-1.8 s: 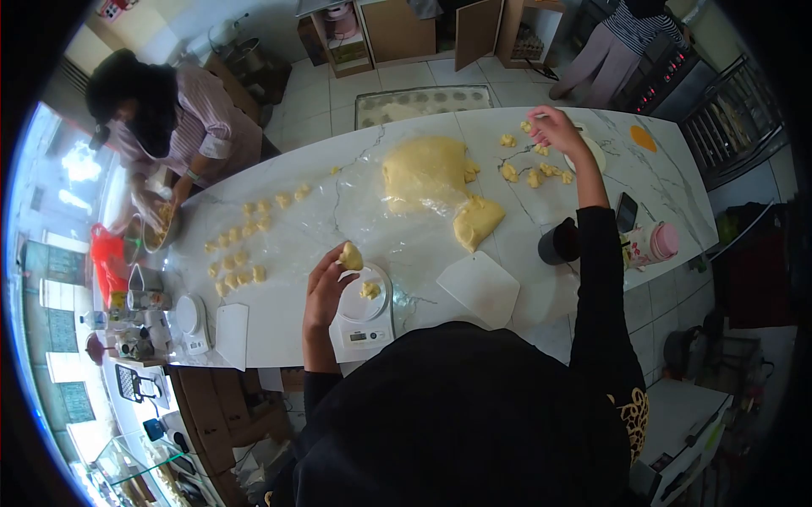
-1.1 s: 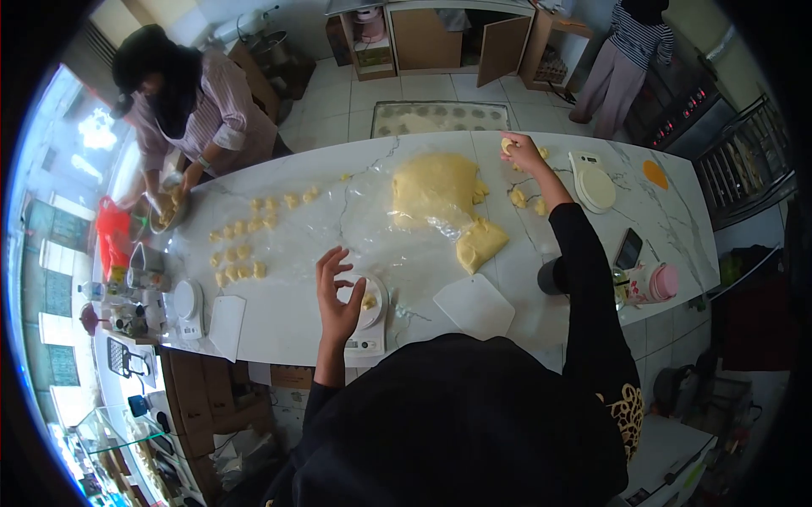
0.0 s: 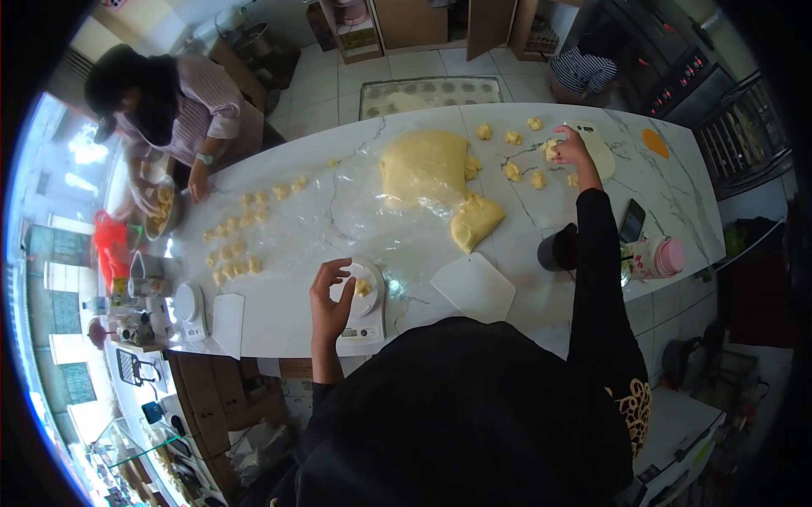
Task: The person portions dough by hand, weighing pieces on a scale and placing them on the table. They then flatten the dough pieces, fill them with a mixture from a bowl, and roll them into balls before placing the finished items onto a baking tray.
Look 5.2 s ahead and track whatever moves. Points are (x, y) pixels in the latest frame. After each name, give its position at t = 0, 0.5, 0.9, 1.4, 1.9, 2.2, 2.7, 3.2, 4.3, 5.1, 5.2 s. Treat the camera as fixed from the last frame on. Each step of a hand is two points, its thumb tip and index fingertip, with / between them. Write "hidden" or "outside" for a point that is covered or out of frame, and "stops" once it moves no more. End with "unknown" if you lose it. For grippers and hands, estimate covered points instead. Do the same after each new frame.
small dough piece: (255, 264) (255, 264) (255, 264) (255, 264) hidden hidden hidden hidden (537, 124) (556, 133) (556, 133)
small dough piece: hidden hidden hidden hidden hidden hidden hidden hidden (321, 270) (344, 280) (344, 277)
small dough piece: hidden hidden hidden hidden hidden hidden hidden hidden (302, 302) (344, 301) (343, 297)
left hand: (352, 277)/(351, 261) (347, 279)/(343, 263) (278, 299)/(271, 291) (241, 272)/(247, 272) (239, 274)/(232, 266) (241, 270)/(236, 264) (244, 272)/(239, 269) (231, 267)/(221, 262) (296, 281)/(307, 261) (334, 280)/(340, 257) (334, 275)/(340, 253)
right hand: (553, 147)/(551, 137) (548, 161)/(553, 156) (530, 121)/(528, 110) (281, 304)/(273, 293) (250, 274)/(242, 263) (254, 271)/(252, 264) (258, 263)/(255, 260) (235, 257)/(229, 247) (541, 122)/(538, 111) (550, 102)/(554, 97) (532, 95)/(531, 91)

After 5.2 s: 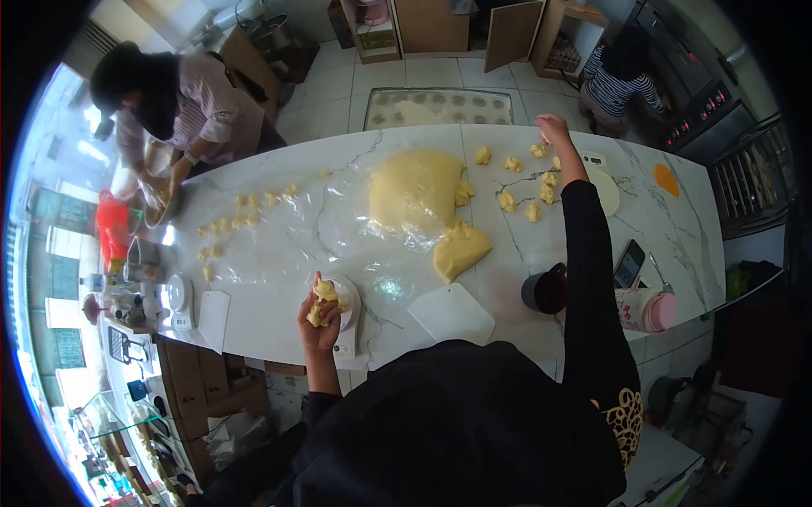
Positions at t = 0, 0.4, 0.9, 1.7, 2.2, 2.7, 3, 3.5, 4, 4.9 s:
small dough piece: (325, 290) (330, 285) (398, 238) (512, 164) stops
small dough piece: (315, 316) (316, 308) (389, 279) (395, 276) (420, 266) (489, 168) (481, 175) hidden hidden hidden
left hand: (308, 293)/(317, 272) (311, 284)/(321, 262) (395, 251)/(421, 231) (382, 275)/(394, 261) (405, 271)/(416, 253) (362, 289)/(381, 269) (323, 311)/(337, 290) (279, 327)/(290, 307) (259, 338)/(268, 321) (273, 338)/(280, 320)
right hand: (538, 120)/(539, 116) (515, 117)/(514, 106) (433, 258)/(419, 248) (522, 174)/(528, 180) (448, 258)/(436, 237) (490, 171)/(487, 160) (482, 172)/(478, 167) (473, 194)/(464, 176) (468, 189)/(463, 178) (470, 180)/(466, 177)

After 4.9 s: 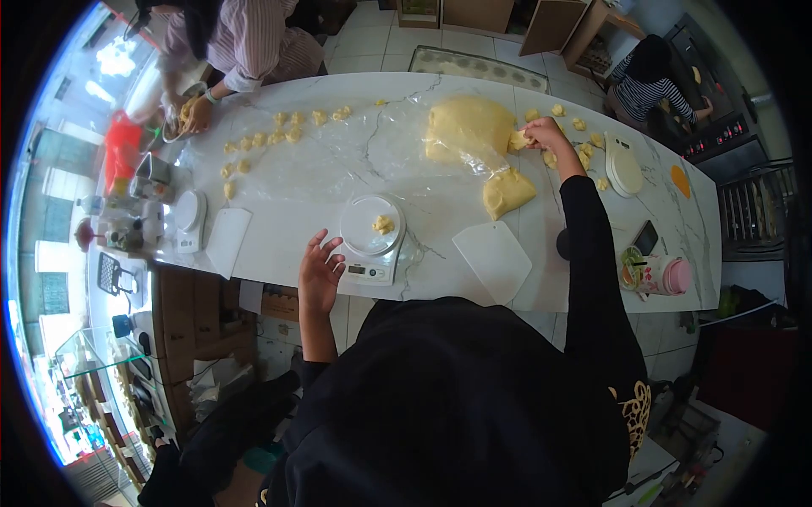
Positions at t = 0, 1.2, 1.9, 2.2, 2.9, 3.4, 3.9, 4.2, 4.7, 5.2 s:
clear plastic sheet: (301, 155) (301, 155) (301, 155) (281, 161) (284, 157) stops
small dough piece: hidden (228, 190) (228, 190) (228, 190) (266, 203) (424, 221) (389, 219) (389, 212) (438, 236) (631, 303)
left hand: (317, 245)/(324, 229) (284, 229)/(295, 214) (256, 176)/(262, 179) (246, 166)/(242, 158) (225, 168)/(220, 165) (221, 168)/(220, 167) (224, 169)/(215, 171) (232, 170)/(224, 168) (221, 169)/(218, 171) (237, 257)/(245, 248)
right hand: (523, 132)/(519, 129) (502, 118)/(502, 130) (342, 143)/(341, 134) (259, 210)/(245, 192) (254, 184)/(248, 196) (428, 193)/(411, 192) (391, 190)/(380, 191) (390, 186)/(380, 186) (443, 207)/(431, 202) (641, 281)/(633, 267)

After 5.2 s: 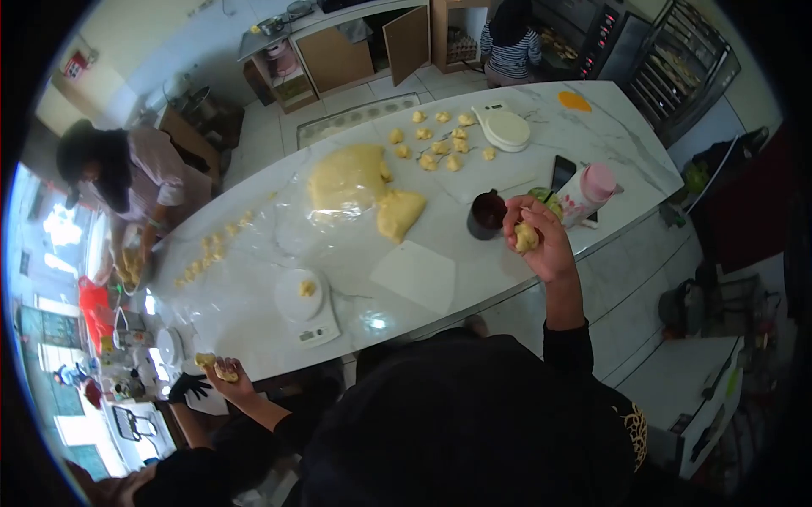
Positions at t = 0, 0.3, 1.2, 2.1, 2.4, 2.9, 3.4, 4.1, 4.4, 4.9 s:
small dough piece: (525, 237) (585, 246) (612, 305) (711, 270) (709, 258) (699, 238) (692, 224) (676, 215) (667, 243) (672, 273)
small dough piece: (206, 361) (271, 352) (418, 366) (629, 273) (659, 276) (633, 329) (616, 359) (625, 348) (661, 285) (666, 269)
small dough piece: (226, 373) (295, 365) (434, 392) (630, 303) (659, 308) (634, 358) (620, 380) (631, 363) (664, 309) (670, 286)
left hand: (205, 364)/(208, 355) (265, 355)/(273, 344) (409, 373)/(415, 353) (632, 275)/(625, 263) (665, 280)/(654, 268) (636, 337)/(630, 318) (619, 371)/(611, 349) (625, 360)/(622, 338) (663, 296)/(657, 277) (677, 272)/(664, 257)
right hand: (524, 211)/(508, 204) (579, 223)/(564, 222) (603, 295)/(592, 305) (712, 250)/(707, 249) (708, 241)/(703, 240) (696, 220)/(692, 220) (688, 208)/(683, 206) (678, 210)/(671, 207) (663, 229)/(657, 231) (669, 256)/(656, 264)

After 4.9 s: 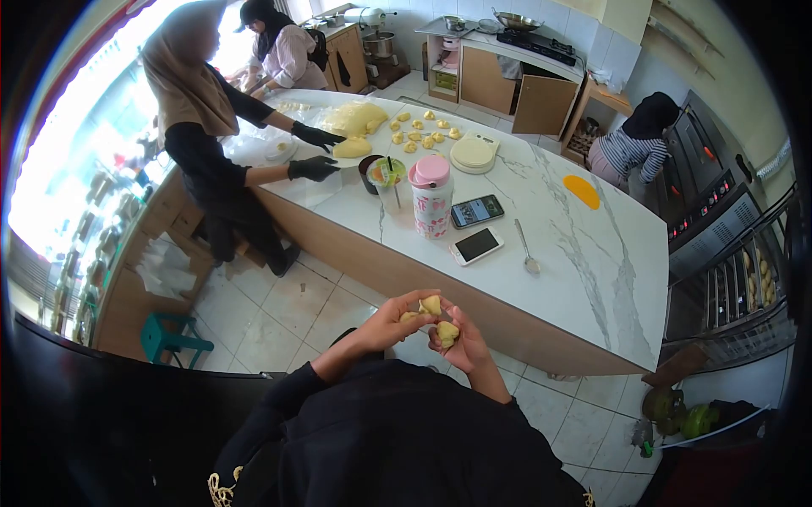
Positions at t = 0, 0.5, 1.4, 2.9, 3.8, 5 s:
small dough piece: (447, 333) (453, 333) (456, 335) (444, 131) (416, 160) (416, 160)
small dough piece: (430, 305) (444, 306) (449, 313) (427, 116) (433, 136) (439, 157)
small dough piece: (409, 317) (381, 308) (383, 318) (375, 147) (382, 143) (383, 142)
left hand: (428, 310)/(439, 289) (392, 287)/(404, 277) (394, 293)/(397, 296) (370, 139)/(377, 131) (379, 136)/(381, 124) (295, 157)/(296, 150)
right hand: (457, 307)/(434, 299) (449, 311)/(439, 296) (455, 317)/(446, 301) (432, 116)/(433, 115) (424, 140)/(424, 133) (572, 242)/(601, 249)

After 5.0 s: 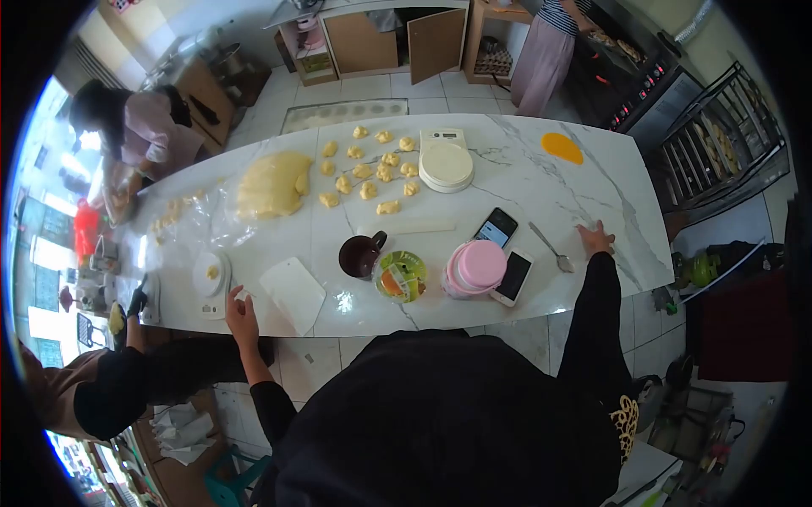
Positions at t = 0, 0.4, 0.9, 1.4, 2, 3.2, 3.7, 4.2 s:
clear plastic sheet: (197, 222) (197, 222) (197, 222) (197, 222) (197, 222) (197, 222) (174, 227) (157, 221)
left hand: (247, 294)/(242, 285) (258, 299)/(251, 285) (255, 313)/(247, 301) (204, 267)/(201, 256) (198, 222)/(196, 230) (152, 248)/(156, 246) (159, 238)/(154, 232) (156, 230)/(164, 229)
right hand: (585, 219)/(611, 212) (594, 232)/(619, 227) (611, 243)/(633, 240) (600, 278)/(621, 279) (557, 388)/(558, 409) (170, 282)/(166, 275) (169, 229)/(164, 215) (165, 222)/(162, 219)

